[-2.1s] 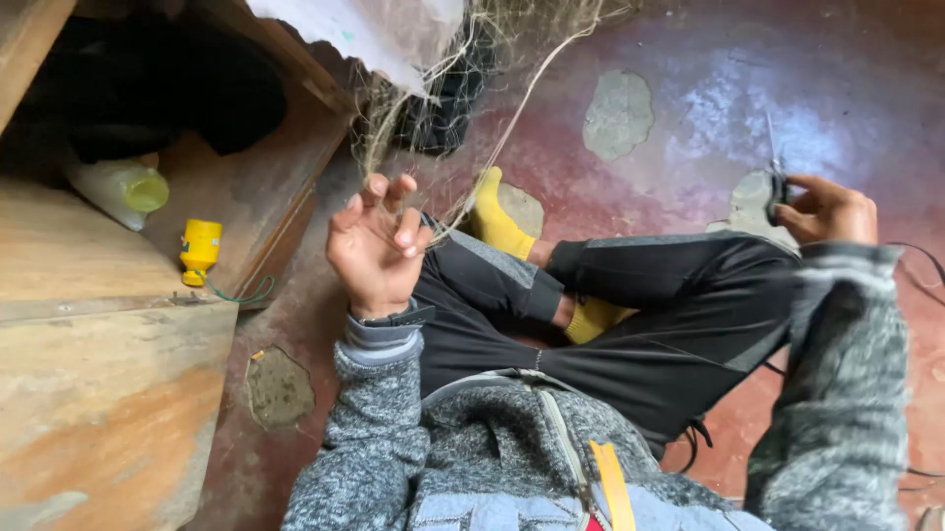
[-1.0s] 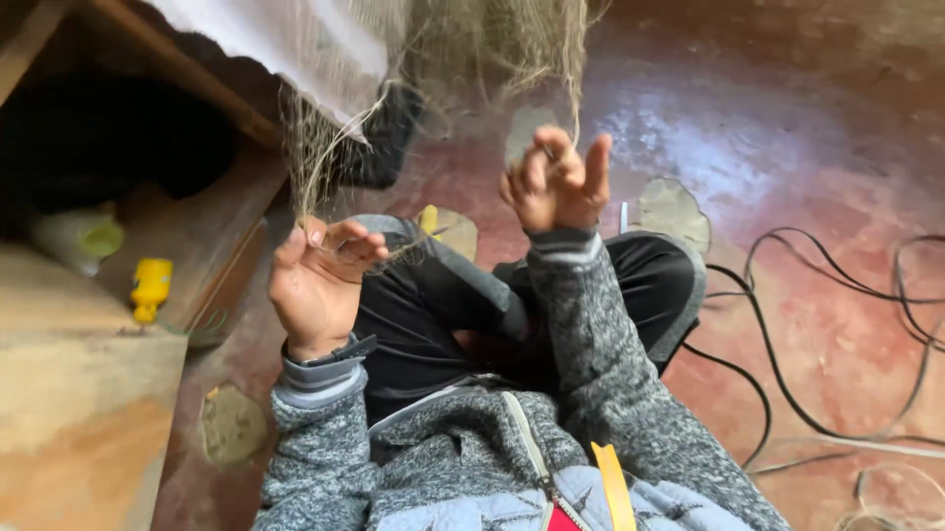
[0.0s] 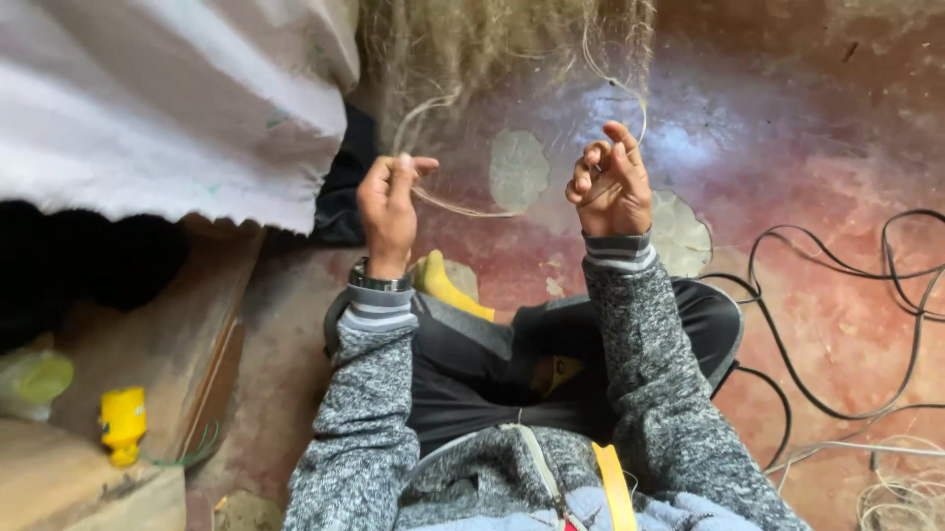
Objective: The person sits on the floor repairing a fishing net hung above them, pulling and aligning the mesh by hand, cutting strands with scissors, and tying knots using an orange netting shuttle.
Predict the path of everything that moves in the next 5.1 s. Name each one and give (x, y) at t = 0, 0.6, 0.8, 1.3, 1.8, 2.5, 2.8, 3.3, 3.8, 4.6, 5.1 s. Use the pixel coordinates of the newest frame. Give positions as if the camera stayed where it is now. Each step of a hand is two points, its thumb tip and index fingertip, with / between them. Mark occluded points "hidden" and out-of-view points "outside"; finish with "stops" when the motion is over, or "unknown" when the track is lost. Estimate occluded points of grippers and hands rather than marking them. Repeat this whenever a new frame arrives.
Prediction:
translucent beige fishing net: (495, 52) (473, 61) (467, 64) (474, 67) (484, 65) (515, 66) (496, 81) (515, 68) (527, 52) (510, 41) (527, 36)
orange netting shuttle: (614, 487) (614, 487) (614, 487) (614, 487) (614, 487) (614, 487) (659, 512) (662, 438) stops
left hand: (404, 157)/(413, 182) (393, 140)/(402, 166) (379, 139)/(392, 162) (382, 137)/(393, 157) (397, 145)/(397, 148) (466, 233)/(499, 230) (556, 378)/(647, 378) (476, 210)/(500, 263) (413, 119)/(515, 55) (379, 206)/(395, 198) (355, 204)/(371, 216)
right hand: (620, 150)/(610, 127) (644, 132)/(630, 115) (627, 131)/(612, 115) (624, 131)/(610, 117) (626, 132)/(609, 118) (605, 135)/(585, 122) (582, 148)/(563, 131) (626, 172)/(610, 144) (619, 196)/(612, 174) (675, 105)/(634, 85) (729, 117)/(697, 96)

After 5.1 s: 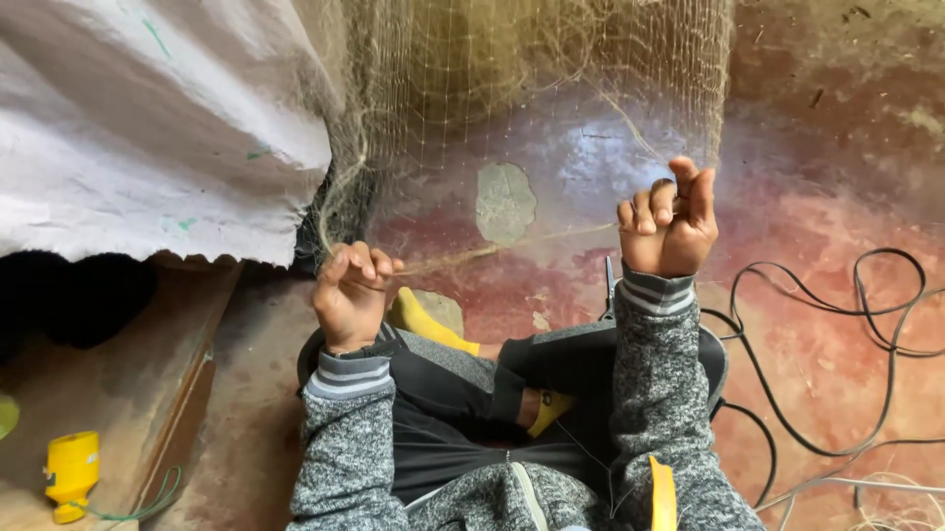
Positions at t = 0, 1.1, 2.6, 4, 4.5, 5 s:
translucent beige fishing net: (517, 96) (501, 88) outside outside outside outside
left hand: (340, 253)/(356, 265) (364, 250)/(375, 248) (416, 102)/outside (346, 144)/(341, 72) outside outside
right hand: (712, 177)/(682, 158) (675, 185)/(628, 172) (650, 246)/(610, 227) (461, 61)/(450, 47) (623, 115)/(608, 104) (598, 134)/(579, 124)

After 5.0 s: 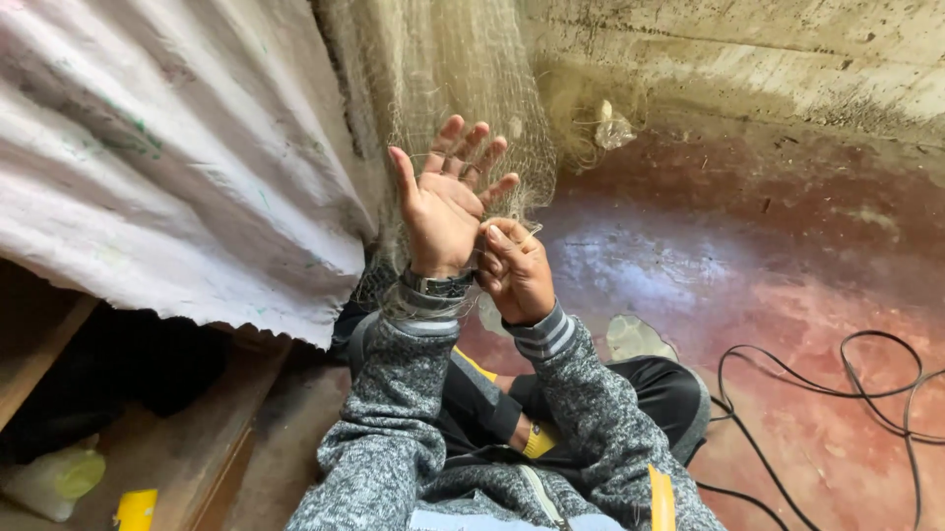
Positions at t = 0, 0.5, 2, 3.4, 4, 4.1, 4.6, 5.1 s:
translucent beige fishing net: (450, 103) (400, 111) (347, 117) (358, 109) (356, 110) (357, 113) (348, 115) (348, 115)
black-handled scissors: hidden hidden (575, 348) (501, 312) (413, 221) (410, 220) (405, 208) (400, 204)
left hand: (388, 152)/(458, 118) (335, 176)/(410, 135) (305, 210)/(379, 193) (298, 219)/(370, 180) (299, 228)/(378, 198) stops
right hand: (494, 230)/(483, 225) (466, 254)/(458, 243) (575, 359)/(586, 337) (512, 330)/(502, 301) (420, 254)/(407, 222) (417, 251)/(404, 220) (412, 240)/(401, 208) (408, 238)/(397, 202)

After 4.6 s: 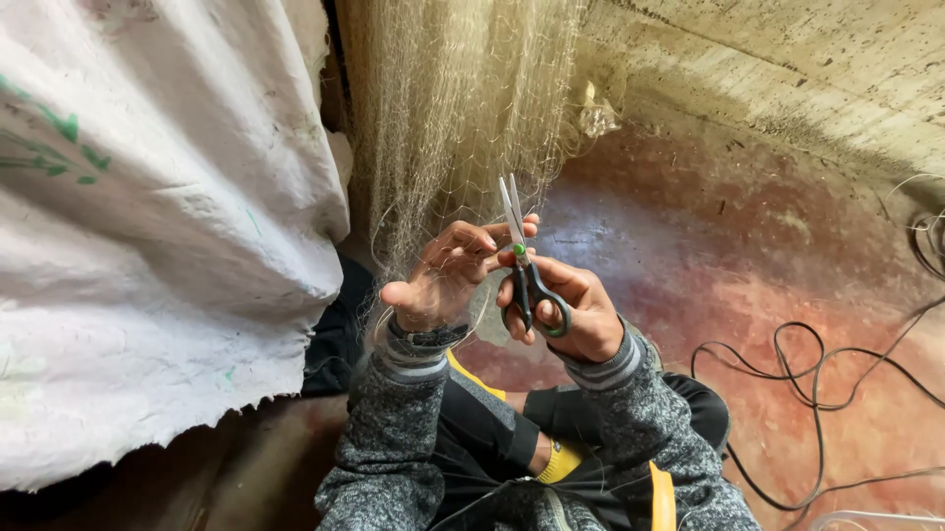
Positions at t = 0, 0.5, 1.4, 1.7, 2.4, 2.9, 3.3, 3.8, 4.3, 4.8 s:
translucent beige fishing net: (461, 125) (462, 126) (463, 128) (462, 132) (451, 140) (445, 143) (442, 146) (443, 142) (446, 141) (466, 125)
black-handled scissors: (523, 260) (523, 257) (559, 298) (578, 290) (557, 276) (558, 262) (559, 265) (559, 268) (641, 248) (551, 317)
left hand: (376, 299)/(488, 246) (378, 298)/(490, 248) (379, 299)/(487, 254) (381, 312)/(493, 255) (393, 325)/(493, 256) (418, 328)/(496, 256) (411, 328)/(491, 257) (404, 324)/(490, 257) (382, 302)/(475, 251) (360, 293)/(466, 243)
right hand: (543, 309)/(508, 256) (542, 308)/(513, 253) (579, 358)/(543, 301) (598, 341)/(563, 284) (586, 324)/(549, 285) (594, 298)/(562, 271) (593, 305)/(559, 277) (594, 306)/(557, 274) (654, 286)/(632, 239) (547, 344)/(552, 336)

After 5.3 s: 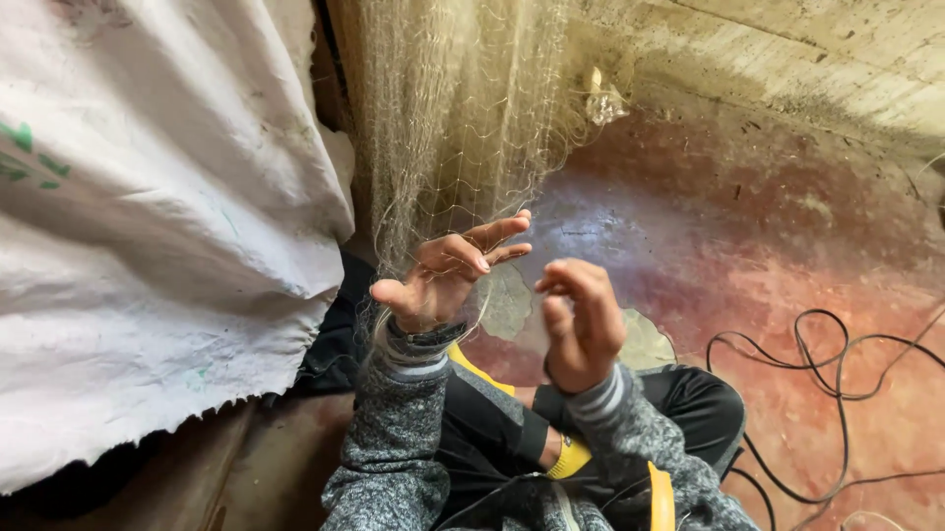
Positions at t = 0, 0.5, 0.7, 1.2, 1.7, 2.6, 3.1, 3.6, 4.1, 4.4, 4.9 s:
translucent beige fishing net: (458, 125) (477, 126) (472, 130) (466, 134) (469, 136) (469, 126) (470, 121) (470, 122) (471, 133) (475, 124) (464, 134)
orange netting shuttle: (661, 499) (661, 499) (661, 499) (661, 499) (661, 499) (661, 499) (661, 499) (661, 499) (635, 460) (620, 438) (605, 349)
left hand: (369, 298)/(486, 273) (389, 303)/(473, 236) (386, 289)/(461, 240) (377, 293)/(481, 267) (379, 292)/(484, 273) (391, 291)/(495, 277) (393, 290)/(495, 281) (396, 292)/(497, 284) (413, 288)/(502, 283) (411, 290)/(503, 282) (396, 292)/(497, 275)
right hand: (554, 297)/(555, 263) (462, 290)/(455, 252) (459, 296)/(455, 253) (502, 292)/(510, 255) (518, 253)/(525, 227) (546, 216)/(542, 221) (543, 221)/(537, 225) (545, 226)/(539, 225) outside (665, 440)/(629, 418) (612, 357)/(606, 347)

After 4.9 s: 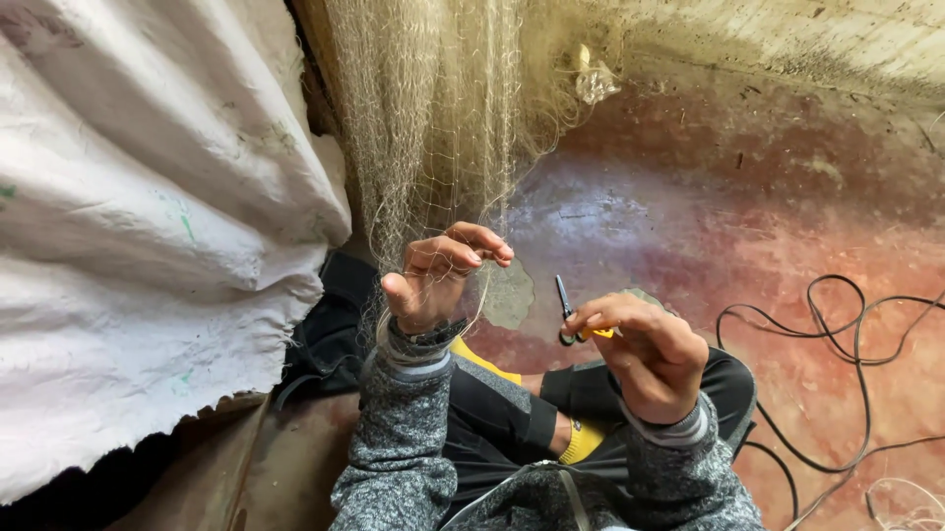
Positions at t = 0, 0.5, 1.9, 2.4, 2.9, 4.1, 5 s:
orange netting shuttle: (598, 330) (605, 306) (480, 327) (472, 341) (450, 350) (542, 234) (566, 232)
left hand: (378, 291)/(480, 265) (381, 301)/(484, 242) (421, 343)/(481, 269) (405, 304)/(463, 257) (444, 279)/(423, 204) (416, 238)/(428, 247) (407, 250)/(411, 261)
right hand: (597, 339)/(590, 329) (600, 316)/(594, 307) (435, 305)/(436, 252) (432, 321)/(435, 315) (416, 327)/(414, 311) (517, 207)/(505, 207) (542, 201)/(534, 202)

